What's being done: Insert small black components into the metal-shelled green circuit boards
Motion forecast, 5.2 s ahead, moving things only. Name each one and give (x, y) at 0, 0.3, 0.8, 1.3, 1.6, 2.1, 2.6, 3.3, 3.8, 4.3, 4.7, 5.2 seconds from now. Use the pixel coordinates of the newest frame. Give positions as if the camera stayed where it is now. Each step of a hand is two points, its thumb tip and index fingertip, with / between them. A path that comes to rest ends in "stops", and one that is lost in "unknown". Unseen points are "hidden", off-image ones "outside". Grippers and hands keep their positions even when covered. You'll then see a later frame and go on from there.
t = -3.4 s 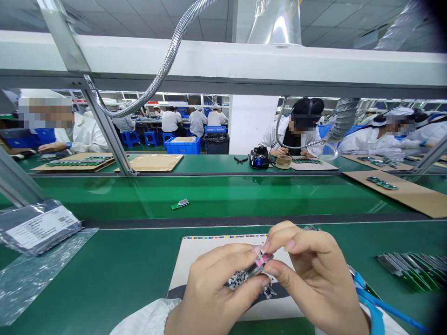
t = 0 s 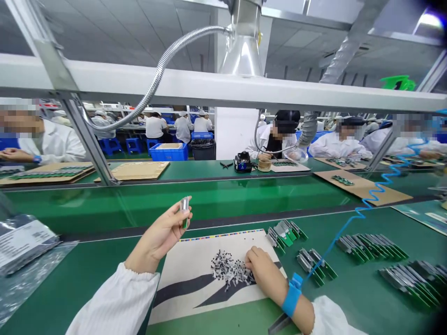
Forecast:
metal-shelled green circuit board: (186, 208) (189, 214) (204, 228) (224, 247) (227, 245) (220, 244) (222, 245) (227, 255) (229, 256) (220, 248) (229, 250) (312, 231)
small black component with metal leads: hidden hidden hidden (241, 236) (241, 245) (237, 246) (238, 246) (231, 245) (233, 247) (232, 250) (236, 254) hidden
left hand: (190, 212)/(190, 197) (194, 216)/(193, 202) (205, 218)/(209, 210) (234, 262)/(239, 243) (237, 271)/(244, 252) (237, 274)/(247, 248) (237, 277)/(246, 252) (235, 282)/(238, 255) (235, 286)/(238, 258) (238, 286)/(243, 264) (234, 281)/(233, 239) (214, 221)/(211, 214)
right hand: (246, 263)/(248, 267) (251, 264)/(246, 270) (254, 253)/(251, 264) (252, 238)/(248, 242) (250, 247)/(244, 251) (252, 244)/(254, 265) (255, 250)/(241, 252) (247, 247)/(250, 250) (247, 250)/(251, 242) (246, 255)/(252, 250) (243, 260)/(240, 253) (318, 240)/(313, 236)

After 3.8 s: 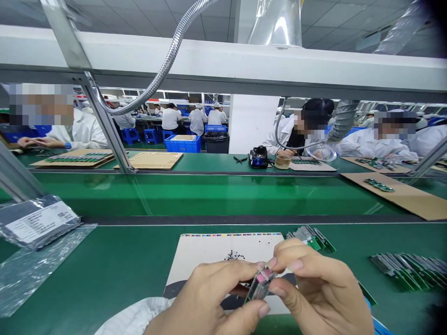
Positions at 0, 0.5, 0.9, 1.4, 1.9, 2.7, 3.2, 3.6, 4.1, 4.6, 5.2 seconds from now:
metal-shelled green circuit board: (259, 286) (256, 289) (260, 282) (357, 259) (350, 268) hidden hidden hidden hidden hidden hidden
small bunch of green circuit boards: (365, 293) (365, 293) (365, 293) (365, 293) (365, 293) (368, 279) (426, 306) (426, 305) (431, 310) (435, 316) (435, 316)
loose bunch of green circuit boards: (310, 237) (310, 237) (310, 237) (310, 237) (310, 237) (310, 237) (310, 237) (310, 237) (310, 237) (310, 237) (298, 236)
left hand: (256, 311)/(259, 273) (259, 310)/(266, 281) (254, 302)/(253, 249) (227, 220)/(225, 211) (213, 218)/(212, 216) stops
right hand: (284, 278)/(293, 270) (283, 286)/(294, 282) (274, 286)/(266, 272) (361, 260)/(350, 253) (343, 258)/(344, 256) (347, 283)/(345, 270) (396, 301)/(396, 287) (395, 298)/(396, 284) (366, 273)/(368, 259) (299, 233)/(299, 225) (295, 234)/(295, 226)

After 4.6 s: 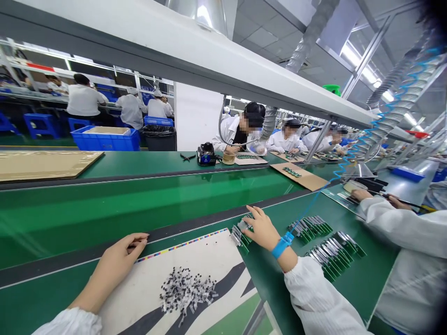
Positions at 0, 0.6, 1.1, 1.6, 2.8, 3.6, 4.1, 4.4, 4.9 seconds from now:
right hand: (244, 227)/(243, 220) (241, 228)/(240, 221) (240, 230)/(238, 223) (238, 232)/(237, 226) (250, 219)/(253, 218) (249, 223)/(252, 221) (254, 218)/(255, 214) (247, 224)/(246, 218) (234, 242)/(237, 224)

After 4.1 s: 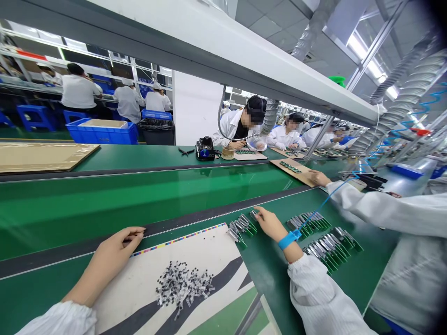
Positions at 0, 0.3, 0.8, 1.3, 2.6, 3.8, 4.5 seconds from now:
loose bunch of green circuit boards: (243, 226) (241, 227) (239, 226) (253, 228) (279, 230) (284, 246) (284, 246)
left hand: (143, 235)/(145, 233) (143, 235)/(144, 234) (143, 235)/(144, 233) (143, 234)/(144, 232) (142, 235)/(144, 233) (138, 238)/(143, 237) (158, 239)/(168, 231)
right hand: (252, 214)/(253, 210) (245, 219)/(244, 213) (231, 237)/(235, 219) (248, 236)/(249, 221) (274, 235)/(272, 221) (207, 240)/(212, 242) (196, 232)/(190, 246)

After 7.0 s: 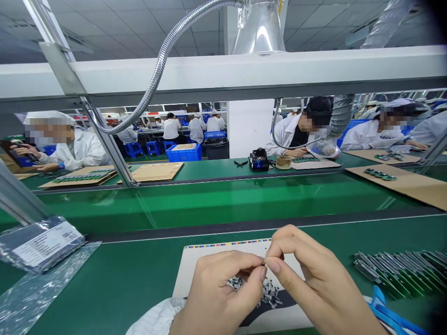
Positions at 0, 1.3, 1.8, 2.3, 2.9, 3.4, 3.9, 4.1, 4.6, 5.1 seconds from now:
small black component with metal leads: (265, 263) (260, 261) (259, 264) (261, 266) (259, 264) (260, 265) (266, 283) (269, 294) (268, 303) (268, 304)
left hand: (258, 267)/(274, 279) (251, 265)/(252, 286) (252, 267)/(254, 289) (256, 269)/(255, 290) (256, 266)/(256, 285) (259, 268)/(254, 285) (270, 292)/(251, 298) (275, 300)/(252, 301) (267, 312)/(253, 313) (264, 318)/(252, 313)
right hand: (269, 253)/(271, 274) (265, 251)/(261, 266) (269, 261)/(266, 279) (269, 262)/(269, 281) (265, 261)/(266, 279) (262, 257)/(264, 275) (276, 274)/(273, 288) (279, 280)/(277, 298) (278, 280)/(276, 306) (274, 282)/(276, 304)

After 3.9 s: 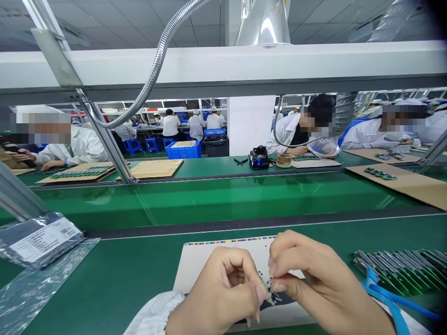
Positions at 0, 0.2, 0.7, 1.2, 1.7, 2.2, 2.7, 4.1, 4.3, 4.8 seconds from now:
small black component with metal leads: (270, 282) (273, 293) (271, 303) (271, 303) (273, 302) (280, 285) (279, 285) hidden hidden hidden
left hand: (274, 292)/(253, 296) (279, 300)/(254, 300) (270, 311)/(255, 312) (266, 317)/(254, 311) (269, 316)/(257, 313) (281, 295)/(277, 305) (280, 287)/(278, 300) (227, 221)/(226, 236) stops
right hand: (280, 273)/(276, 287) (283, 279)/(280, 297) (282, 279)/(280, 306) (278, 282)/(280, 304) (280, 293)/(277, 308) (286, 278)/(283, 290) (284, 273)/(281, 283) (262, 240)/(266, 240) (263, 244)/(267, 243) (262, 246)/(267, 246)

